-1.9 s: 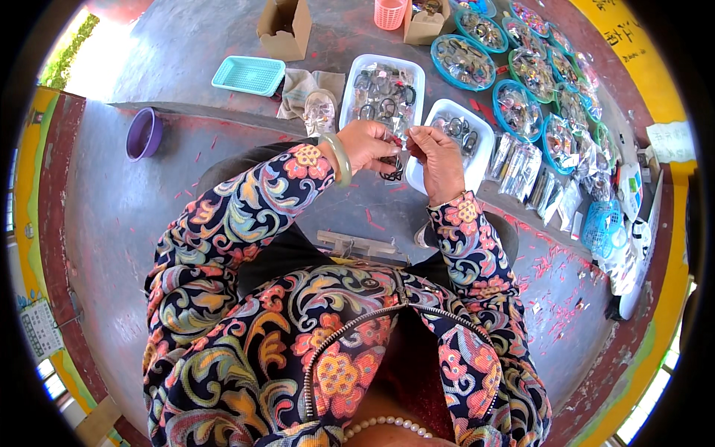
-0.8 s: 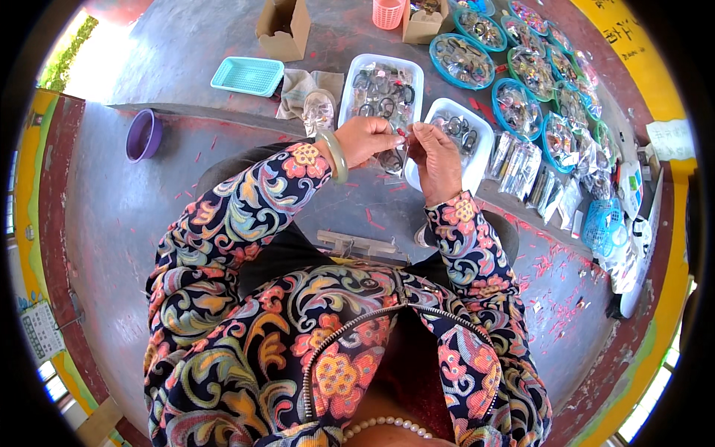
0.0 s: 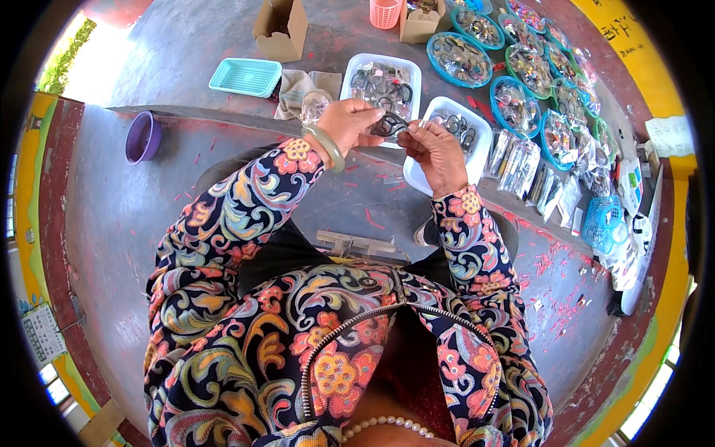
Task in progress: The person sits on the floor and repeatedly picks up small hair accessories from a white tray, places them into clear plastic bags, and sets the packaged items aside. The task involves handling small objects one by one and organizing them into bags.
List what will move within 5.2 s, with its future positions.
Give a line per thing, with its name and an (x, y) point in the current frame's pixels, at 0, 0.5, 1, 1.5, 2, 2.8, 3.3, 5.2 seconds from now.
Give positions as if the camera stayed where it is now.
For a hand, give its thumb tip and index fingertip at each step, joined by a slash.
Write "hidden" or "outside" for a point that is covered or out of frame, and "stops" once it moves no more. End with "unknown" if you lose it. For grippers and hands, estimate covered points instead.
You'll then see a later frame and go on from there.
clear bag of black hair ties: (389, 126) (378, 138) (390, 129) (392, 112) hidden hidden hidden hidden
clear bag with dark hair tie and brown ornament: hidden hidden hidden hidden hidden hidden (464, 138) (397, 135)
left hand: (380, 110)/(383, 116) (370, 120)/(369, 128) (348, 95)/(351, 100) (347, 75)/(358, 80) (363, 89)/(372, 96) (370, 106)/(376, 114) (373, 111)/(378, 118) (391, 124)/(398, 126)
right hand: (416, 126)/(412, 127) (405, 146)/(399, 147) (421, 140)/(417, 141) (421, 111)/(418, 108) (458, 117)/(456, 116) (458, 151)/(462, 150) (446, 139)/(446, 146) (417, 126)/(411, 127)

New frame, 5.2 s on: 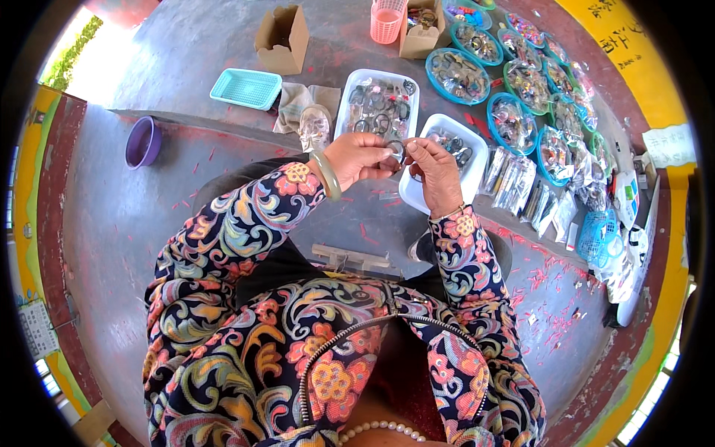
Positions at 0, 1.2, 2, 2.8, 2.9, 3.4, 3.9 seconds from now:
clear bag with dark hair tie and brown ornament: (392, 155) (386, 159) (384, 146) (386, 159) (386, 161) (388, 167) (376, 145)
left hand: (387, 145)/(394, 147) (383, 136)/(388, 142) (381, 136)/(386, 142) (385, 145)/(390, 155) (387, 146)/(391, 157) (390, 153)/(393, 166) (368, 133)/(373, 143)
right hand: (412, 147)/(406, 148) (407, 146)/(401, 151) (402, 149)/(400, 149) (404, 148)/(402, 150) (405, 149)/(402, 151) (409, 148)/(404, 153) (397, 156)/(393, 158)

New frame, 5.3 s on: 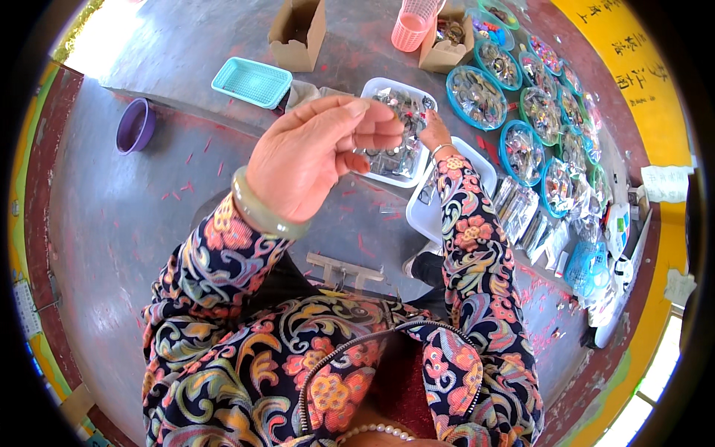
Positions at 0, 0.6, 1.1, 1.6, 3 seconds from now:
black hair tie in clear wrapper: (427, 193) (427, 193) (427, 193) (427, 193) (412, 223)
left hand: (344, 104)/(380, 110) (361, 122)/(389, 132) (372, 114)/(398, 125) (385, 127)/(402, 137) (411, 216)/(410, 210)
right hand: (423, 127)/(426, 110) (416, 124)/(415, 109) (471, 178)/(471, 177) (458, 194)/(457, 194) (452, 226)/(447, 226)

